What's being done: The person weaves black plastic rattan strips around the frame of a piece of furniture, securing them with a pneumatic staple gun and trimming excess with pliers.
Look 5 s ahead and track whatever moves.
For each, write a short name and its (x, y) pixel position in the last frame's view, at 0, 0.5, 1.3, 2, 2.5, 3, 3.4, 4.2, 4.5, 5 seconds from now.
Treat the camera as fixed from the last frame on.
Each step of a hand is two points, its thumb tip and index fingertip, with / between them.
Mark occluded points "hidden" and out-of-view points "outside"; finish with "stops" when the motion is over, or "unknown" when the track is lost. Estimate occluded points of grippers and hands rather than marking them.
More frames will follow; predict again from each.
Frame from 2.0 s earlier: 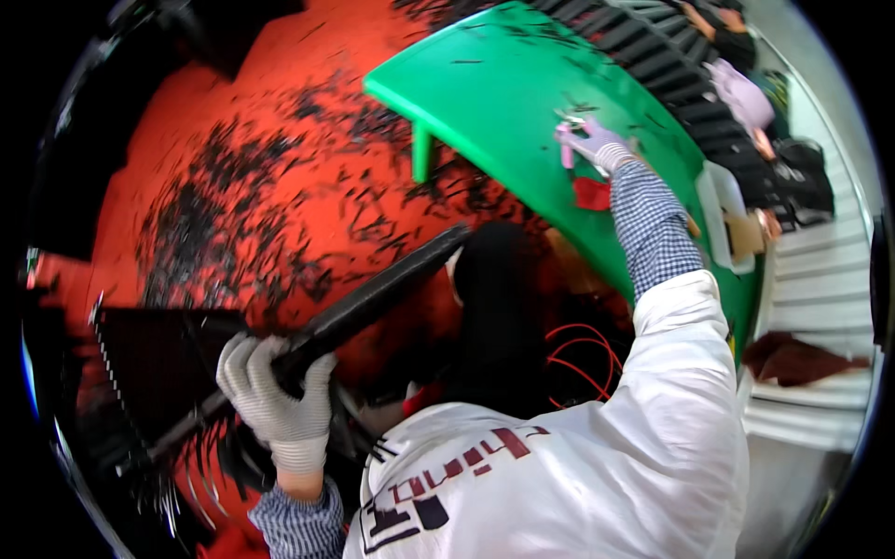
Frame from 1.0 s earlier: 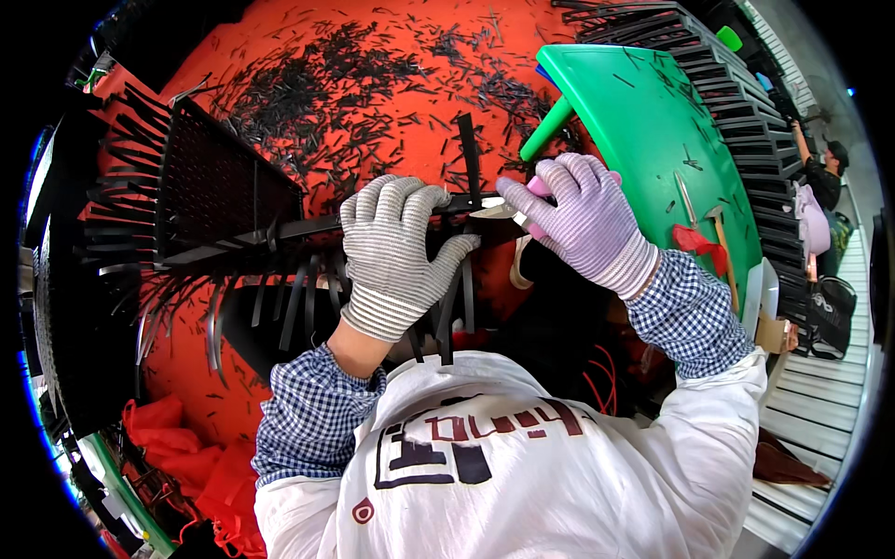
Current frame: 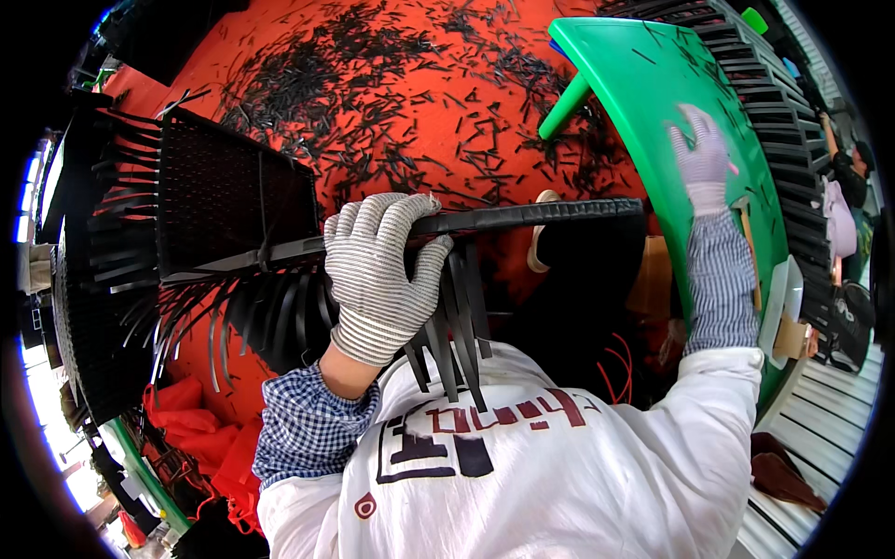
black woven rattan chair frame: (280, 238) (287, 250) (289, 258) (306, 266) (321, 277) (325, 277) (310, 271) (292, 272) (300, 263) (350, 279)
pink-handled pliers: (692, 145) (708, 169) stops
black plastic rattan strip: hidden (490, 272) (538, 204) (463, 191) (509, 252) hidden hidden hidden (515, 305) hidden
left hand: (432, 236)/(426, 206) (461, 253)/(469, 207) (489, 265)/(468, 228) (479, 269)/(493, 230) (479, 271)/(489, 235) (468, 275)/(493, 238) (495, 292)/(514, 249) (513, 279)/(524, 242) (512, 277)/(533, 243) (485, 302)/(503, 262)
right hand: (668, 121)/(679, 99) (499, 264)/(489, 237) (496, 213)/(500, 213) (471, 216)/(479, 221) (519, 231)/(526, 214) (512, 238)/(508, 225) (519, 314)/(496, 309) (512, 301)/(489, 297) (522, 302)/(501, 289) (535, 326)/(538, 320)

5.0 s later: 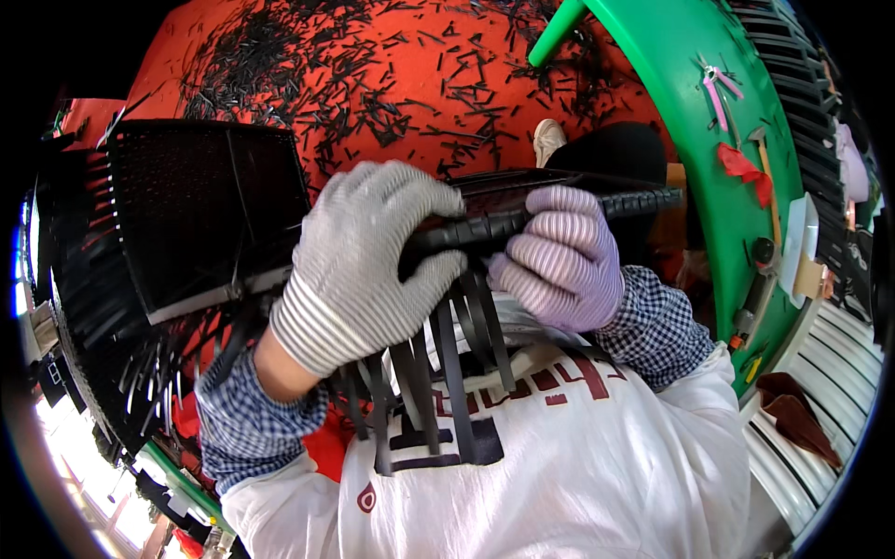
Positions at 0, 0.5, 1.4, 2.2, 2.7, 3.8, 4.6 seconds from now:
black woven rattan chair frame: (266, 252) (283, 230) (254, 247) (251, 250) (269, 253) (278, 254) (247, 253)
black plastic rattan strip: hidden hidden (477, 276) (499, 234) (511, 211) (534, 227) (511, 190)
left hand: (430, 251)/(443, 200) (448, 275)/(445, 216) (415, 235)/(416, 217) (429, 254)/(424, 218) (458, 271)/(444, 224) (450, 256)/(459, 217) (442, 216)/(436, 186)
right hand: (502, 272)/(499, 267) (514, 304)/(497, 290) (470, 225)/(442, 221) (491, 210)/(454, 188) (539, 172)/(509, 161) (529, 198)/(515, 191) (506, 177)/(489, 170)

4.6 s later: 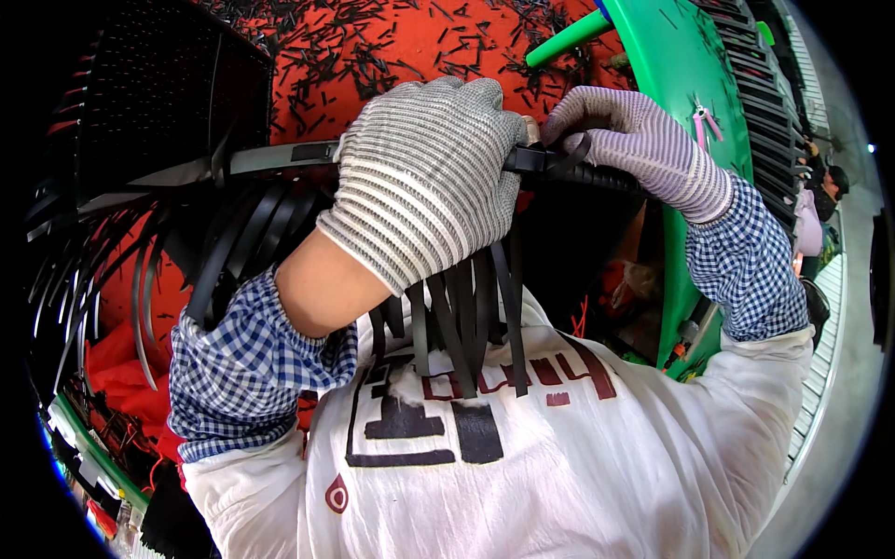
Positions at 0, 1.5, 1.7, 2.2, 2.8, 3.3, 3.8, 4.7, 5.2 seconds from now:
black woven rattan chair frame: (252, 147) (284, 122) (286, 123) (293, 117) (341, 83) (346, 99) (339, 106) (340, 96) (333, 96)
black plastic rattan strip: (568, 158) (575, 162) (576, 165) (576, 159) (583, 161) (589, 163) (588, 165) (584, 151) (585, 136)
left hand: (498, 162)/(499, 133) (510, 149)/(512, 120) (511, 150)/(512, 123) (514, 145)/(521, 114) (548, 136)/(567, 105) (542, 143)/(567, 111) (539, 145)/(563, 119) (527, 146)/(558, 118) (523, 149)/(550, 121)
right hand: (571, 145)/(549, 135) (583, 130)/(571, 128) (584, 133)/(568, 132) (585, 123)/(562, 112) (609, 119)/(577, 85) (623, 146)/(565, 77) (609, 141)/(597, 118) (610, 129)/(603, 125) (598, 136)/(592, 129)

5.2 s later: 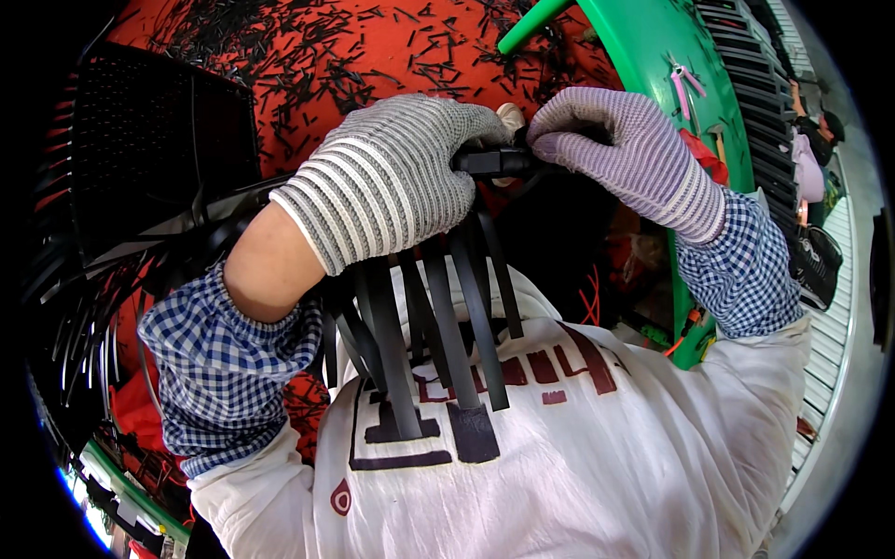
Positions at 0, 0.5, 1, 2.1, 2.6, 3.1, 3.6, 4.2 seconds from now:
black woven rattan chair frame: (245, 184) (238, 199) (251, 200) (251, 183) (290, 176) (282, 178) (286, 180) (275, 163)
black plastic rattan strip: (526, 147) (515, 166) (514, 170) hidden hidden hidden hidden hidden
left hand: (456, 181)/(485, 136) (451, 195)/(480, 135) (467, 203)/(497, 131) (485, 190)/(525, 126) (477, 183)/(530, 138) (508, 181)/(531, 140) (506, 181)/(522, 146) (491, 187)/(511, 140)
right hand: (540, 144)/(534, 136) (529, 158)/(514, 141) (531, 162)/(524, 141) (526, 225)/(502, 214) (516, 264)/(508, 249) (504, 279)/(500, 256) (499, 275)/(490, 248) (523, 181)/(532, 166)

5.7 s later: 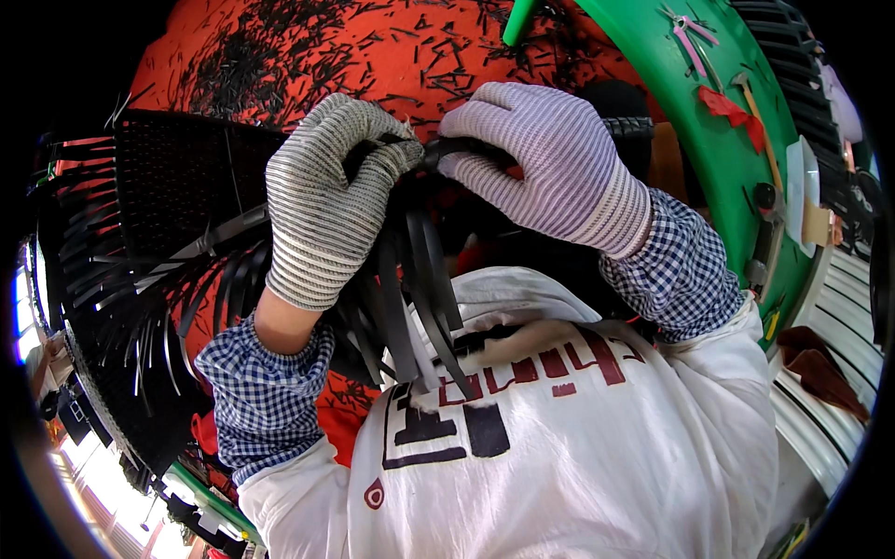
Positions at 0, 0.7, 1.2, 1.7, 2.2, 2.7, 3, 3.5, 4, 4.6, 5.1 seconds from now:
pneumatic staple gun: (766, 221) (766, 221) (766, 221) (766, 221) (766, 221) (766, 221) (766, 221) (766, 221) (766, 221) (764, 231) (846, 201)
black plastic rattan strip: (425, 151) (411, 146) hidden hidden hidden (413, 126) (415, 134) (408, 128) (425, 103) hidden hidden
left hand: (399, 147)/(398, 135) (401, 148)/(396, 135) (409, 171)/(405, 130) (413, 140)/(406, 101) (413, 143)/(405, 107) (412, 141)/(410, 124) (407, 148)/(410, 136) (410, 141)/(403, 129) (432, 117)/(414, 123) (445, 134)/(432, 134) (459, 138)/(444, 136)
right hand: (448, 164)/(454, 126) (439, 179)/(433, 136) (427, 162)/(429, 137) (433, 127)/(434, 109) (410, 148)/(411, 122) (482, 139)/(476, 98) (469, 160)/(456, 120) (460, 163)/(441, 126) (674, 89)/(680, 69) (750, 238)/(770, 234) (834, 209)/(827, 204)

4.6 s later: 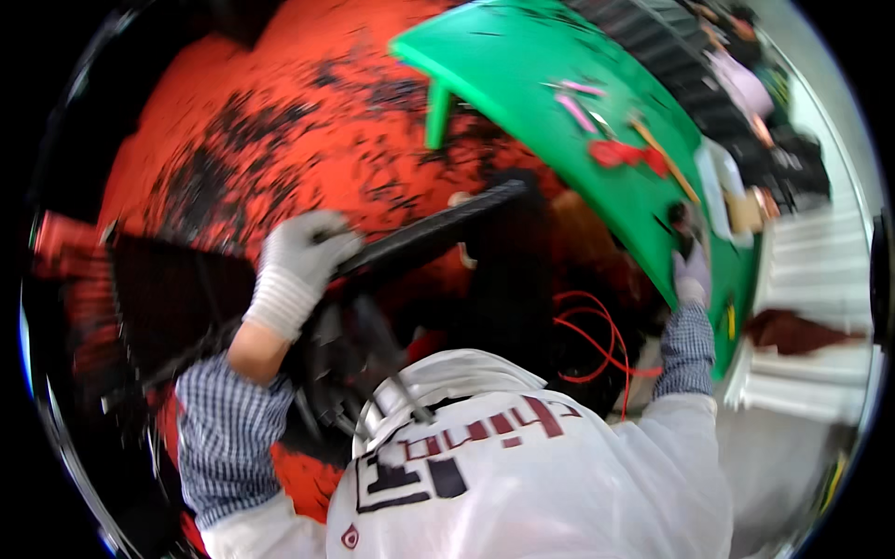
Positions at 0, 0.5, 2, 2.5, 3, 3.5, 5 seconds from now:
black woven rattan chair frame: (224, 307) (218, 322) (217, 323) (222, 315) (221, 296) (241, 298) (229, 327)
pink-handled pliers: (573, 98) (573, 98) (573, 98) (573, 98) (573, 98) (554, 75) (552, 75)
pneumatic staple gun: (688, 235) (729, 154) (365, 207) (604, 183) (668, 186) hidden hidden
left hand: (354, 236)/(346, 238) (367, 238)/(357, 239) (368, 224)/(364, 232) (344, 239)/(339, 250) (328, 271)/(327, 264) (343, 277)/(342, 271) (385, 291)/(366, 243)
right hand: (676, 247)/(695, 234) (722, 170)/(716, 171) (428, 293)/(400, 253) (593, 215)/(605, 183) (652, 167)/(671, 160) (540, 82)/(548, 62) (552, 83)/(553, 59)

